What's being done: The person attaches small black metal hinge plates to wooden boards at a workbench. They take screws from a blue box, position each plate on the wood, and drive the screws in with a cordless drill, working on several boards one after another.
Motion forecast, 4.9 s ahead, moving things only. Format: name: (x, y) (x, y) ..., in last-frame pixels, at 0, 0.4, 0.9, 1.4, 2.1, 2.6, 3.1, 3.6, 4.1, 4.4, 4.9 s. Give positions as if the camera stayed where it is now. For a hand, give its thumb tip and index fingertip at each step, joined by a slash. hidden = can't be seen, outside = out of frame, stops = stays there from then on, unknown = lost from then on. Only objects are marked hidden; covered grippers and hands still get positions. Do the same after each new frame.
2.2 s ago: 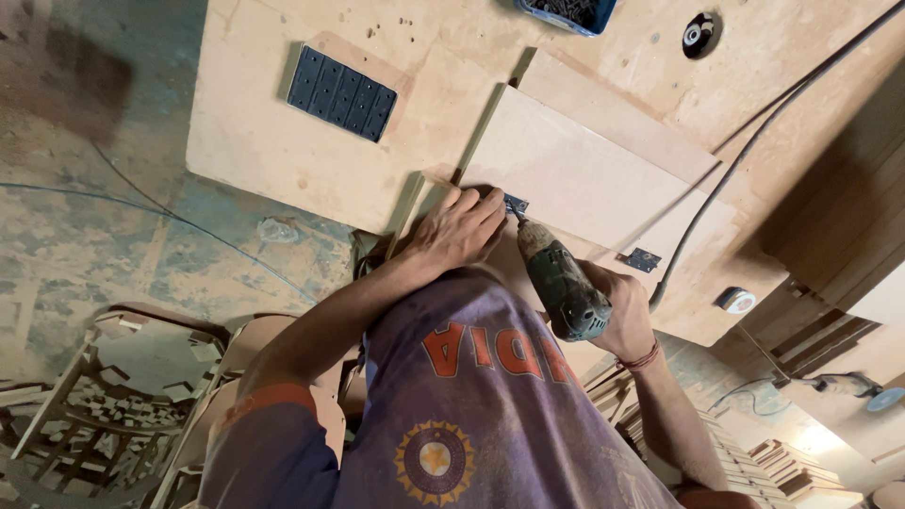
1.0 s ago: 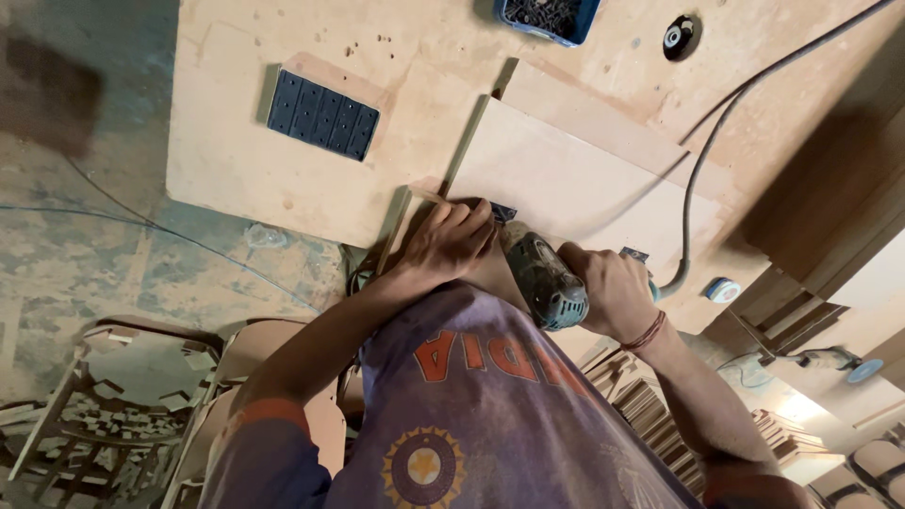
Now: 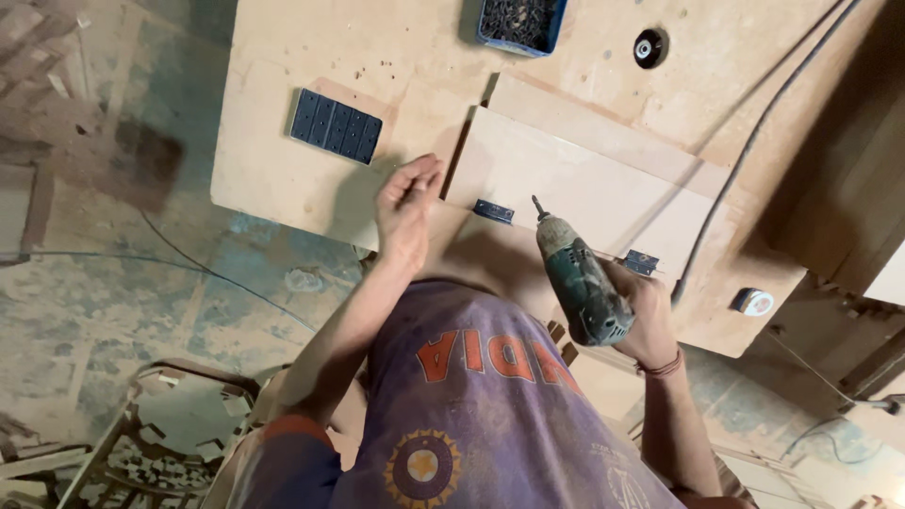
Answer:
teal corded drill: (580, 283) (543, 301) (541, 302) (553, 325) (532, 301) (530, 285) (533, 284) (534, 286) (544, 293) (546, 292) (530, 272)
small black screw: hidden (478, 212) (476, 214) (470, 237) (487, 225) (487, 221) (486, 220) (485, 218) hidden hidden hidden
left hand: (431, 182)/(427, 161) (457, 187)/(460, 183) (460, 197)/(464, 201) (471, 231)/(469, 235) (488, 222)/(496, 238) (493, 220)/(494, 238) (493, 218)/(493, 238) (505, 227)/(509, 251) (502, 223)/(513, 240) (499, 222)/(508, 242) (492, 216)/(486, 252)
right hand: (581, 300)/(584, 258) (551, 315)/(551, 275) (547, 315)/(544, 272) (560, 338)/(558, 307) (535, 315)/(534, 276) (531, 299)/(532, 260) (531, 297)/(532, 259) (536, 295)/(540, 252) (565, 312)/(569, 247) (562, 312)/(564, 243) (539, 278)/(533, 240)

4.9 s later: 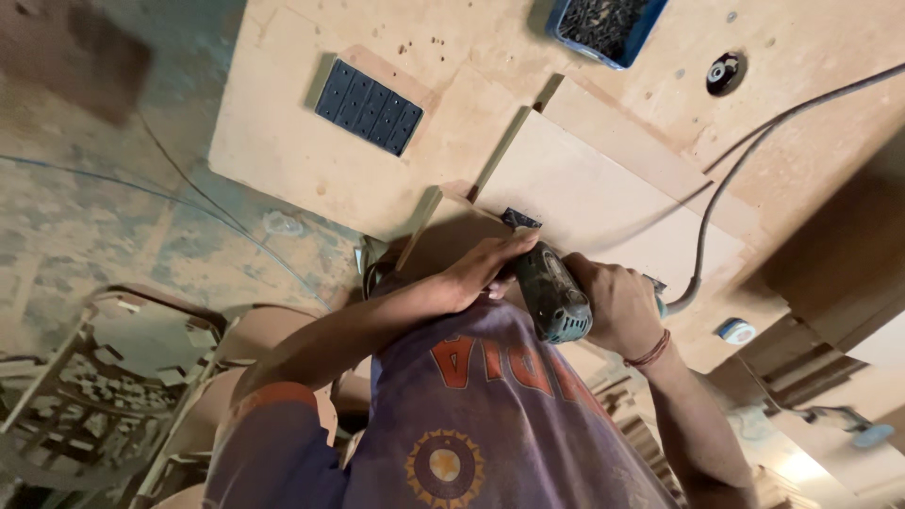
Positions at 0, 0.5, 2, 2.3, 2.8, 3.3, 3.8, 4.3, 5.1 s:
teal corded drill: (552, 293) (673, 216) (774, 126) stops
long wooden board with two hinges: (601, 209) (601, 209) (601, 209) (601, 209) (614, 215) (620, 230) (600, 272) (555, 323) (516, 352)
short wooden board: (455, 240) (455, 240) (343, 177) (318, 172) stops
left hand: (527, 235)/(513, 268) (519, 124)/(540, 109) (229, 155)/(199, 127) (293, 148)/(269, 117) (514, 227)/(525, 217) (512, 231)/(517, 225) (516, 261)/(519, 253) (488, 246)/(487, 245) (520, 225)/(542, 208)
right hand: (565, 308)/(566, 269) (679, 253)/(702, 214) (426, 233)/(426, 231) (492, 243)/(508, 211) (553, 267)/(568, 240) (638, 304)/(650, 292) (617, 340)/(628, 338) (516, 362)/(524, 367) (494, 356)/(493, 351)

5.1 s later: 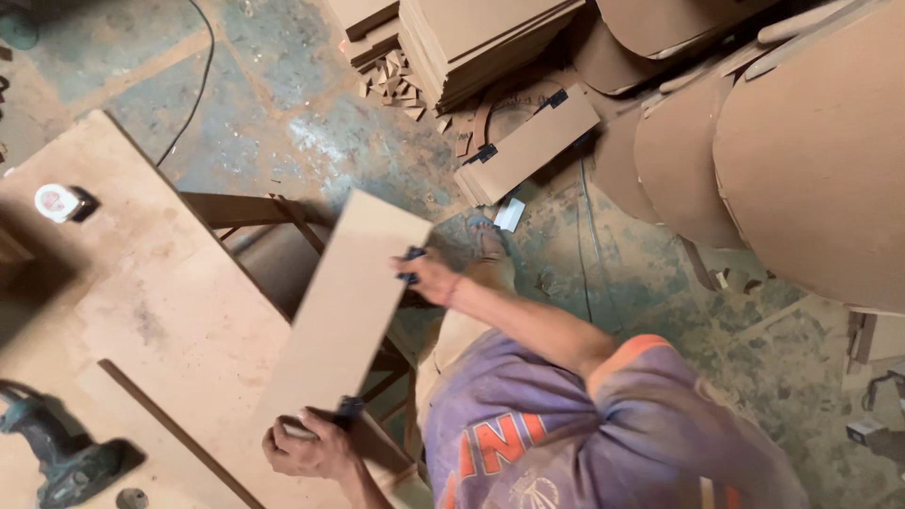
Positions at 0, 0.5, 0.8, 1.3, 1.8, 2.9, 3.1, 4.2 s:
long wooden board with two hinges: (346, 314) (518, 175) (531, 124) (534, 123) (530, 118) (479, 180) hidden hidden
long plain wooden board: outside outside outside outside outside outside outside (10, 325)
left hand: (309, 407)/(285, 418) (433, 235)/(428, 246) (466, 155)/(472, 161) (473, 146)/(469, 159) (467, 141)/(462, 159) (362, 336)/(357, 327) (326, 384)/(318, 378) (272, 372)/(267, 384)
right hand: (384, 258)/(385, 251) (569, 161)/(560, 161) (583, 122)/(576, 130) (580, 128)/(579, 139) (577, 125)/(578, 141) (310, 282)/(304, 269) (72, 322)/outside (88, 217)/outside

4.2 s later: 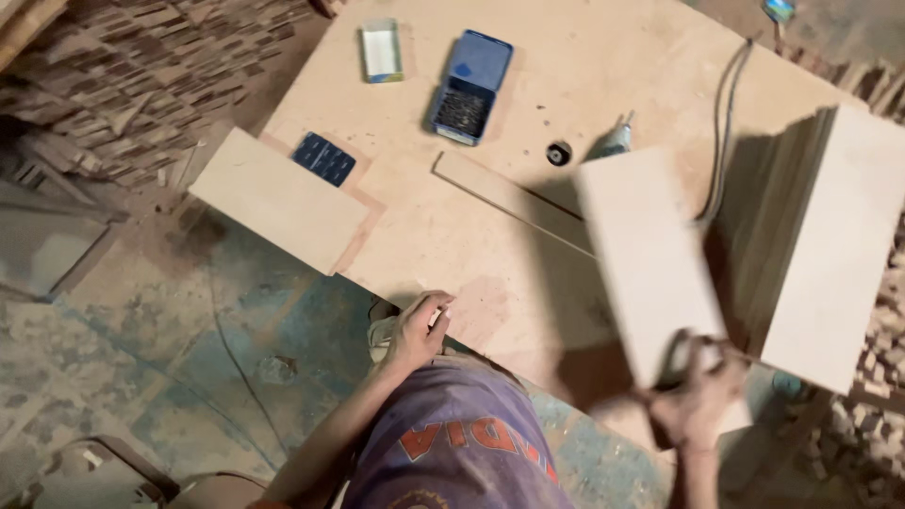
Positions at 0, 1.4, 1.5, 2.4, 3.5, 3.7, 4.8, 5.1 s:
short wooden board: (280, 199) (269, 194) (265, 199) (510, 348) (510, 338) stops
long plain wooden board: (653, 276) (497, 245) stops
small black hinge: hidden hidden hidden hidden hidden hidden (338, 153) (507, 252)
left hand: (447, 312)/(448, 299) (242, 174)/(219, 150) (233, 178)/(208, 152) (437, 346)/(435, 321) (370, 138)/(367, 123) (449, 127)/(450, 116) (364, 154)/(362, 148) (495, 244)/(499, 241)
right hand: (633, 381)/(690, 333) (321, 278)/(360, 238) (302, 273)/(337, 238) (528, 419)/(544, 397) (623, 240)/(647, 197) (622, 241)/(647, 200) (609, 215)/(634, 186) (514, 278)/(524, 254)

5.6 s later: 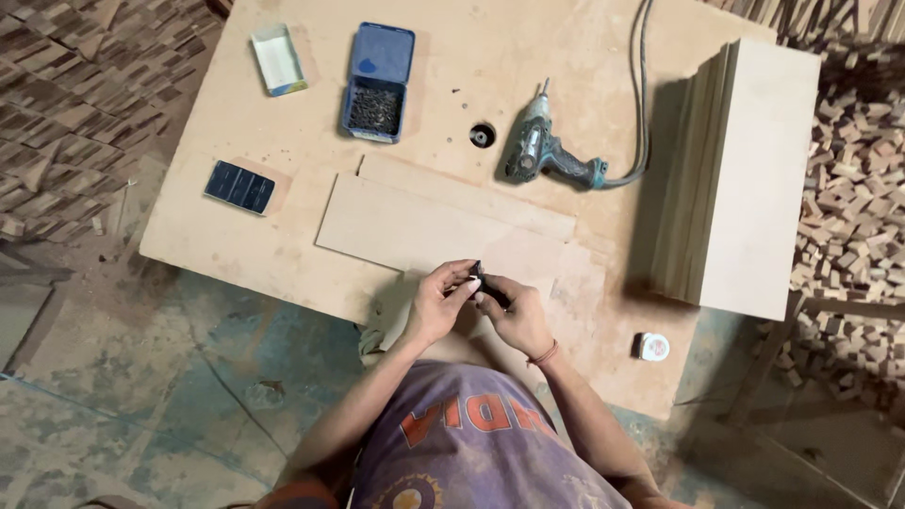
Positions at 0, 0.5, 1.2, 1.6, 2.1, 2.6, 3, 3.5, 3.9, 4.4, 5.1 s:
small black hinge: (481, 280) (489, 280) (505, 303) (504, 310) (504, 309) (503, 311) (505, 311) (507, 309) (513, 303) (513, 298) (513, 290)
left hand: (473, 284)/(474, 264) (481, 286)/(484, 266) (501, 298)/(505, 295) (493, 321)/(499, 312) (495, 320)/(500, 310) (494, 320)/(499, 311) (497, 323)/(500, 311) (511, 336)/(502, 316) (513, 331)/(504, 308) (513, 327)/(509, 301) (513, 295)/(511, 289)
right hand: (479, 298)/(481, 279) (490, 300)/(489, 285) (553, 306)/(560, 296) (546, 311)/(552, 302) (533, 310)/(541, 300) (535, 308)/(543, 299) (535, 309)/(543, 300) (508, 200)/(510, 186) (373, 113)/(374, 108) (368, 103)/(363, 99) (384, 83)/(379, 74)

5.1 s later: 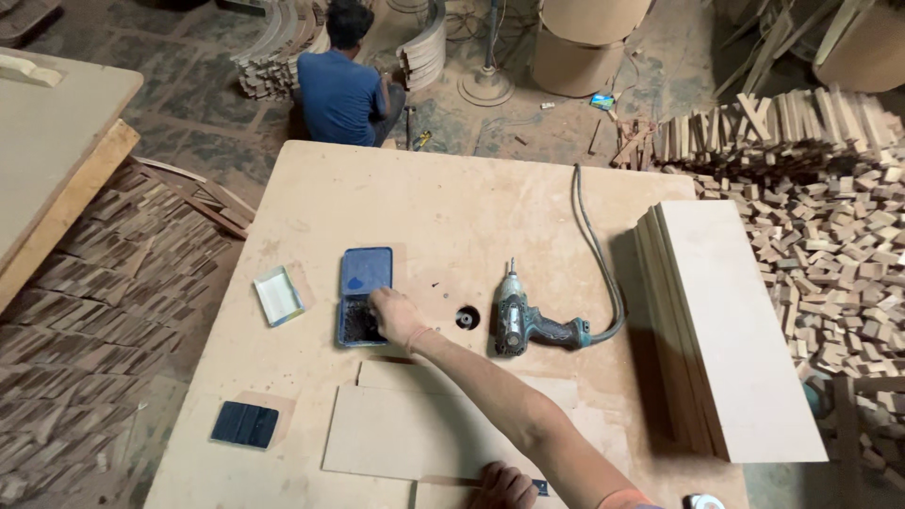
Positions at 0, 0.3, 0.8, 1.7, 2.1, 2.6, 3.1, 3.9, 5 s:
teal corded drill: (522, 320) (522, 320) (522, 320) (521, 320) (516, 334) outside outside outside outside
small black hinge: (539, 488) (538, 489) (538, 488) (538, 492) (540, 493) (544, 504) outside outside outside
small black screw: hidden (470, 261) (508, 253) (511, 260) (508, 271) (543, 418) outside stops
left hand: (540, 494)/(536, 487) (548, 506)/(541, 484) (545, 488)/(546, 478) outside/(534, 492) outside/(534, 496) outside/(538, 508) outside outside outside
right hand: (372, 307)/(366, 301) (462, 258)/(462, 252) (500, 242)/(508, 251) (533, 316)/(540, 293) (524, 351)/(532, 316) outside/(610, 499) outside outside outside

